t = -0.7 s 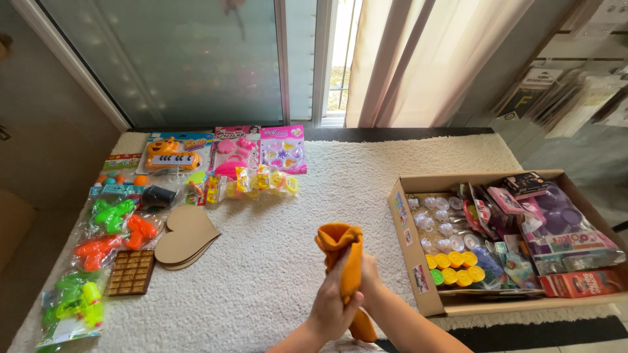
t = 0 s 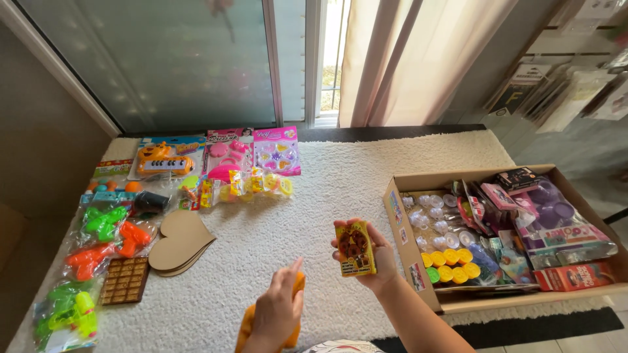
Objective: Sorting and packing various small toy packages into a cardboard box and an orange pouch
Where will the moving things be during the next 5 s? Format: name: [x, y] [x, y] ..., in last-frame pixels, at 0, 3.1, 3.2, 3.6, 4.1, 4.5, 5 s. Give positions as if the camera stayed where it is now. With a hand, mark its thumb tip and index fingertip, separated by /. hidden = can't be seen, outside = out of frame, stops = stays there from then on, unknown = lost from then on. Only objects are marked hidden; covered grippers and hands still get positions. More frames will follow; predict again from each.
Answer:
orange cloth: [270, 314] hidden [337, 305] [328, 301] [363, 263] [342, 278] [331, 282]
yellow card box: [354, 248] [234, 222] stops
pink card box: [499, 197] [513, 196] [509, 194] [511, 194] [419, 246] [356, 256] [345, 248]
right hand: [367, 222]/[351, 222] [494, 203]/[525, 203] [492, 199]/[521, 203] [496, 204]/[511, 203] [397, 263]/[391, 221] [354, 260]/[338, 250] [351, 249]/[337, 241]

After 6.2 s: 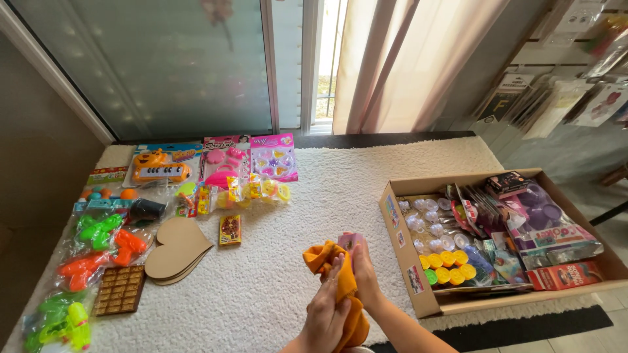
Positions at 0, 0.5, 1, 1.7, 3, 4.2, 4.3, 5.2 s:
orange cloth: [337, 279] [321, 310] [315, 317] [334, 283] [326, 316] stops
pink card box: [350, 247] [344, 278] [337, 309] hidden [336, 293] [226, 226] stops
left hand: [347, 296]/[341, 261] [332, 294]/[321, 287] [302, 275]/[302, 271] [340, 287]/[334, 259] [312, 314]/[318, 266] [238, 240]/[215, 240] [239, 240]/[216, 240] [247, 240]/[215, 239]
right hand: [358, 246]/[343, 241] [334, 280]/[327, 296] [333, 286]/[308, 308] [346, 269]/[327, 262] [335, 272]/[313, 302] [368, 266]/[338, 284] stops

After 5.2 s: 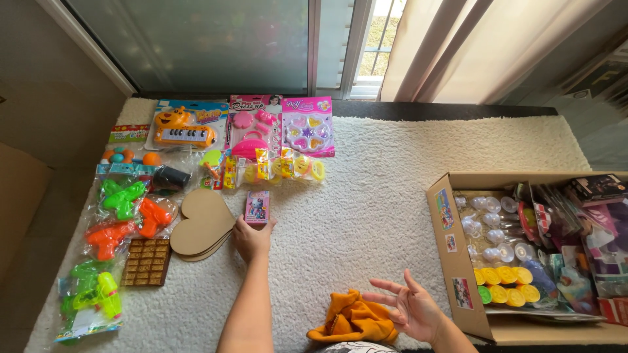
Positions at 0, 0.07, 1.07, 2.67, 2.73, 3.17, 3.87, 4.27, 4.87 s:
orange cloth: [353, 319] [353, 319] [353, 319] [353, 319] [353, 319] [348, 296] [341, 261] [387, 272] [350, 261]
black card box: [599, 187] [599, 187] [599, 187] [599, 187] [599, 187] [586, 178] [544, 236] [452, 300] [384, 319]
left hand: [276, 220]/[242, 216] [275, 221]/[240, 216] [279, 246]/[253, 242] unknown
right hand: [406, 270]/[371, 282] [406, 270]/[372, 282] [409, 279]/[376, 289] [582, 209]/[622, 205] [577, 202]/[627, 196] [560, 185]/[620, 173] [529, 268]/[574, 211] [439, 328]/[458, 259] outside/[383, 273]

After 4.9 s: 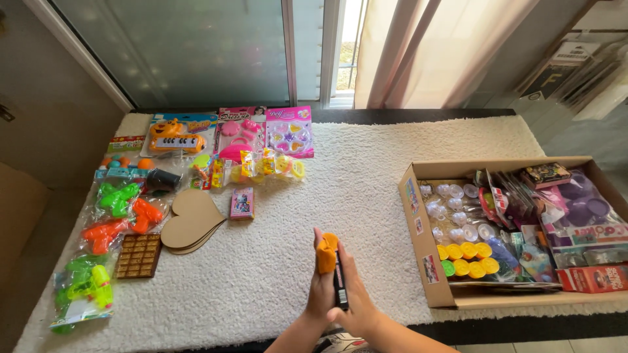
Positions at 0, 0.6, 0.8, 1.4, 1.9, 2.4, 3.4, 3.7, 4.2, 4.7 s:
black card box: [339, 279] [335, 257] [333, 251] hidden hidden hidden [359, 267] [347, 261] [344, 255] [349, 244]
left hand: [333, 259]/[317, 234] [342, 260]/[335, 230] [333, 252]/[323, 222] [338, 259]/[327, 230] [342, 253]/[329, 222] [343, 263]/[342, 236] [320, 264]/[324, 238] [347, 261]/[336, 234] [335, 250]/[341, 230] [339, 254]/[347, 239]
right hand: [333, 313]/[343, 245] [352, 246]/[345, 221] [341, 255]/[335, 225] [349, 244]/[333, 222] [348, 250]/[329, 220] [346, 238]/[344, 223] [367, 265]/[353, 248] [358, 277]/[348, 237] [339, 276]/[355, 228] [344, 257]/[354, 224]

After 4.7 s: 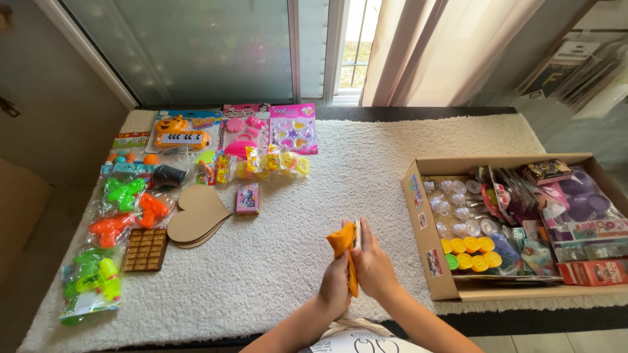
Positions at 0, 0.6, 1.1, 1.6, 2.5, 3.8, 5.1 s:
orange cloth: [344, 250] [342, 236] [359, 243] [362, 232] [341, 250] [342, 285] [342, 285]
black card box: [357, 237] hidden hidden [389, 247] [379, 233] [352, 256] [245, 198]
left hand: [347, 248]/[354, 233] [355, 242]/[351, 217] [380, 268]/[385, 231] [378, 259]/[383, 224] [341, 256]/[334, 223] [342, 283]/[331, 237] [256, 208]/[233, 202]
right hand: [352, 250]/[361, 218] [363, 254]/[359, 222] [387, 246]/[345, 230] [407, 236]/[361, 226] [424, 217]/[369, 209] [373, 221]/[329, 264] [420, 246]/[371, 260]

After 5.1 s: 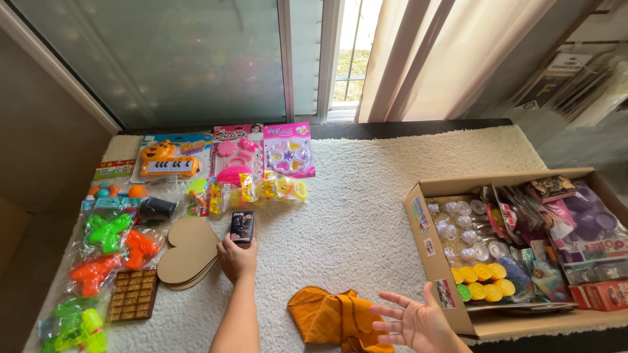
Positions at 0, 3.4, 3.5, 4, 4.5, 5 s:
orange cloth: [339, 319] [339, 273] [334, 271] [399, 286] [362, 293] [350, 287]
multicolored cartoon card box: [552, 187] [496, 228] [489, 250] [392, 253] hidden hidden
left hand: [254, 239]/[229, 235] [371, 281]/[365, 279] [358, 275]/[352, 266] [448, 327]/[435, 282] [401, 318]/[392, 278] [382, 305]/[380, 270]
right hand: [431, 280]/[379, 295] [524, 249]/[513, 199] [524, 264]/[497, 207] [420, 251]/[386, 234] [388, 277]/[359, 260] [389, 272]/[349, 265]

